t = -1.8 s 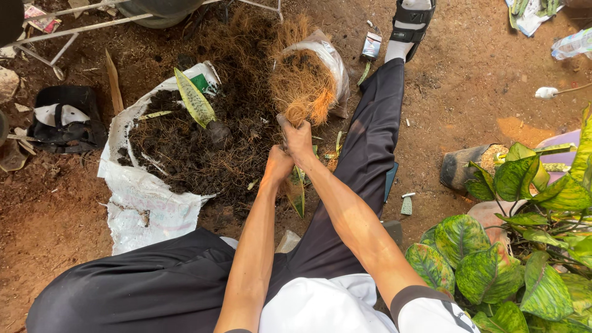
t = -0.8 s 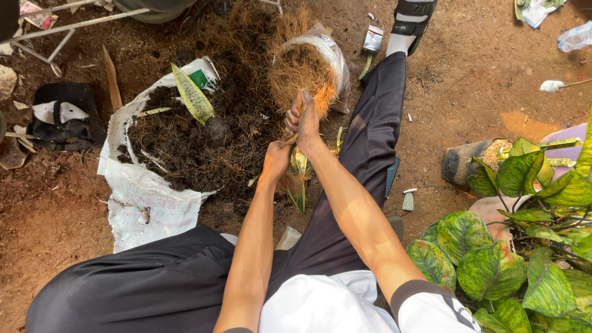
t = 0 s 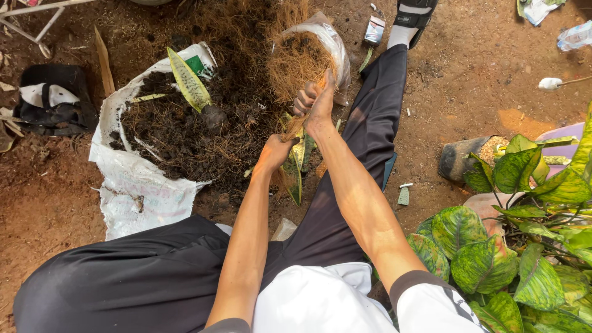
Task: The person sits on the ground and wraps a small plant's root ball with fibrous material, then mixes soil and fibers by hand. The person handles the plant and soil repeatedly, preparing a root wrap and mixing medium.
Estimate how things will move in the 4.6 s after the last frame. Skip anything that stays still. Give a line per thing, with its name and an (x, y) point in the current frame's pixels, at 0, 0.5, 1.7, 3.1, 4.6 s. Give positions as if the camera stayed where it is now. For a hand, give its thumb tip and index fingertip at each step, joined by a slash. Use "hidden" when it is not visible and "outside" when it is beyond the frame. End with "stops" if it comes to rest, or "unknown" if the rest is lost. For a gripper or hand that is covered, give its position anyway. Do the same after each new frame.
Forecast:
bundle of brown coconut fiber: (300, 120) (271, 107) (299, 133) (298, 104) (301, 100)
left hand: (297, 139)/(288, 149) (279, 125)/(275, 121) (304, 143)/(299, 142) (298, 159)/(293, 162) (298, 143)/(292, 136)
right hand: (333, 68)/(318, 95) (298, 114)/(295, 104) (299, 94)/(306, 111) (295, 96)/(293, 108) (314, 52)/(303, 53)

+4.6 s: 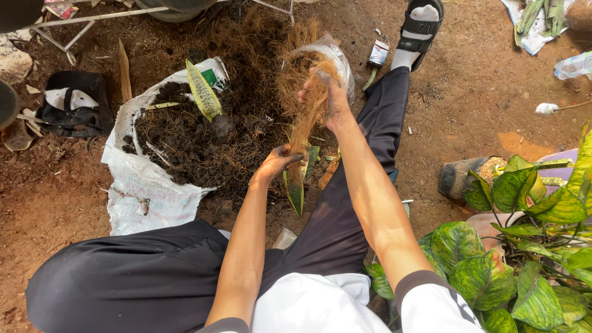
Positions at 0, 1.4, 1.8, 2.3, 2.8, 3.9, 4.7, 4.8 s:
bundle of brown coconut fiber: (308, 116) (285, 113) (278, 108) (274, 108) (282, 116) (291, 125) (296, 118) (297, 116)
snake plant with soil root ball: (207, 99) (207, 99) (207, 99) (207, 99) (207, 99) (211, 106) (193, 74) (204, 57)
left hand: (303, 156)/(298, 149) (260, 126)/(254, 111) (257, 130)/(250, 117) (265, 136)/(261, 124) (275, 141)/(269, 127) (238, 134)/(213, 134) (234, 109)/(224, 103) (240, 104)/(228, 93)
right hand: (323, 71)/(312, 72) (320, 104)/(318, 101) (298, 104)/(300, 93) (283, 101)/(303, 88) (287, 92)/(309, 87) (288, 118)/(298, 101) (293, 116)/(307, 100) (295, 114)/(308, 98)

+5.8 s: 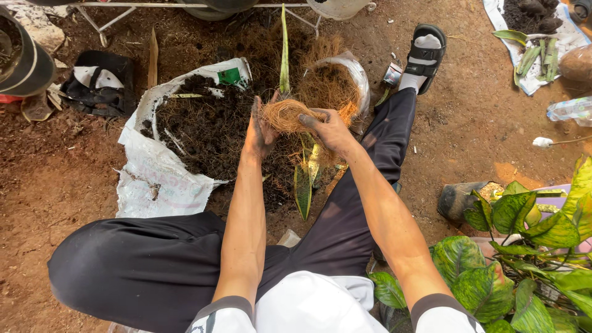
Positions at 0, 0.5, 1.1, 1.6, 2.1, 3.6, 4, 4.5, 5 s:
bundle of brown coconut fiber: (289, 117) (291, 119) (286, 120) (278, 128) (286, 124) (290, 124) stops
snake plant with soil root ball: (285, 69) (293, 76) (292, 77) (293, 85) (292, 81) (303, 84) (297, 83) (301, 81) (305, 83)
left hand: (252, 100)/(277, 94) (276, 105)/(283, 96) (262, 109)/(274, 105) (260, 120)/(273, 115) (271, 110)/(267, 109) (273, 108)/(279, 105) (281, 116)/(278, 111) (275, 108)/(288, 109) (273, 109)/(287, 111)
right hand: (300, 118)/(305, 112) (299, 120)/(309, 110) (290, 123)/(301, 108) (286, 133)/(291, 118) (291, 123)/(296, 115) (293, 131)/(307, 104) (299, 121)/(304, 116) (298, 112)/(305, 128) (301, 117)/(304, 124)

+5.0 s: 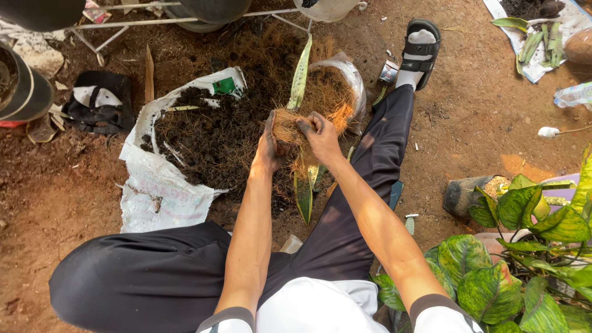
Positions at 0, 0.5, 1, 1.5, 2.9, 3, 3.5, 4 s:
snake plant with soil root ball: (299, 86) (300, 88) (293, 86) (292, 84) (277, 82) (279, 81) (284, 81) (297, 82)
left hand: (270, 114)/(284, 115) (276, 118)/(277, 120) (277, 112)/(283, 118) (289, 126)/(275, 116) (274, 125)/(280, 121) (273, 124)/(280, 121) (279, 118)/(280, 117) (290, 136)/(278, 121)
right hand: (298, 120)/(301, 127) (295, 125)/(308, 127) (298, 134)/(300, 125) (300, 124)/(301, 133) (298, 129)/(300, 122) (296, 128)/(299, 118) (298, 131)/(302, 124) (300, 136)/(304, 125)

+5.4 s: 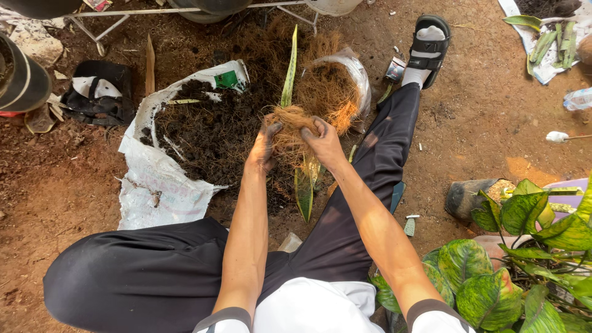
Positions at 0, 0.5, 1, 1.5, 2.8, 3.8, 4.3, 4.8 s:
bundle of brown coconut fiber: (290, 123) (290, 122) (290, 123) (295, 123) (298, 124) (299, 124) (299, 128) (301, 131)
snake plant with soil root ball: (290, 80) (289, 78) (288, 77) (296, 78) (304, 79) (300, 83) (301, 83) (313, 85)
left hand: (278, 123)/(277, 113) (274, 120)/(277, 117) (276, 122)/(276, 111) (279, 121)/(279, 113) (282, 122)/(289, 120) (294, 139)/(284, 116) (298, 140)/(286, 115) (303, 147)/(296, 116)
right hand: (300, 132)/(300, 124) (303, 127)/(307, 123) (297, 136)/(305, 125) (311, 127)/(313, 117) (315, 130)/(319, 118) (307, 131)/(312, 124) (314, 127)/(314, 119) (315, 114)/(334, 111)

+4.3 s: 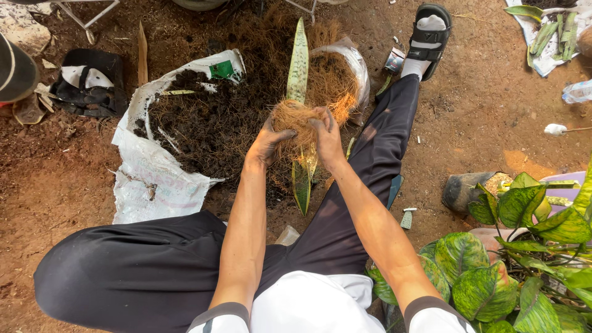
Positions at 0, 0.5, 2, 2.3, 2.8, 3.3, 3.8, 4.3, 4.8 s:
bundle of brown coconut fiber: (296, 119) (298, 123) (299, 121) (293, 123) (289, 133) (288, 133) (283, 136) (291, 133) (291, 134)
snake plant with soil root ball: (298, 73) (310, 75) (311, 77) (297, 77) (292, 83) (289, 83) (284, 87) (303, 83) (299, 82)
left hand: (295, 132)/(283, 107) (300, 139)/(292, 108) (283, 127)/(284, 120) (275, 121)/(281, 128) (272, 113)/(280, 114) (270, 116)/(282, 117) (265, 116)/(281, 116) (280, 114)/(292, 117) (288, 127)/(284, 118)
right hand: (311, 118)/(311, 110) (312, 106)/(331, 102) (296, 127)/(311, 108) (294, 132)/(307, 127) (298, 131)/(296, 123) (300, 126)/(303, 116) (292, 135)/(304, 113) (299, 123)/(310, 116) (298, 122)/(301, 113)

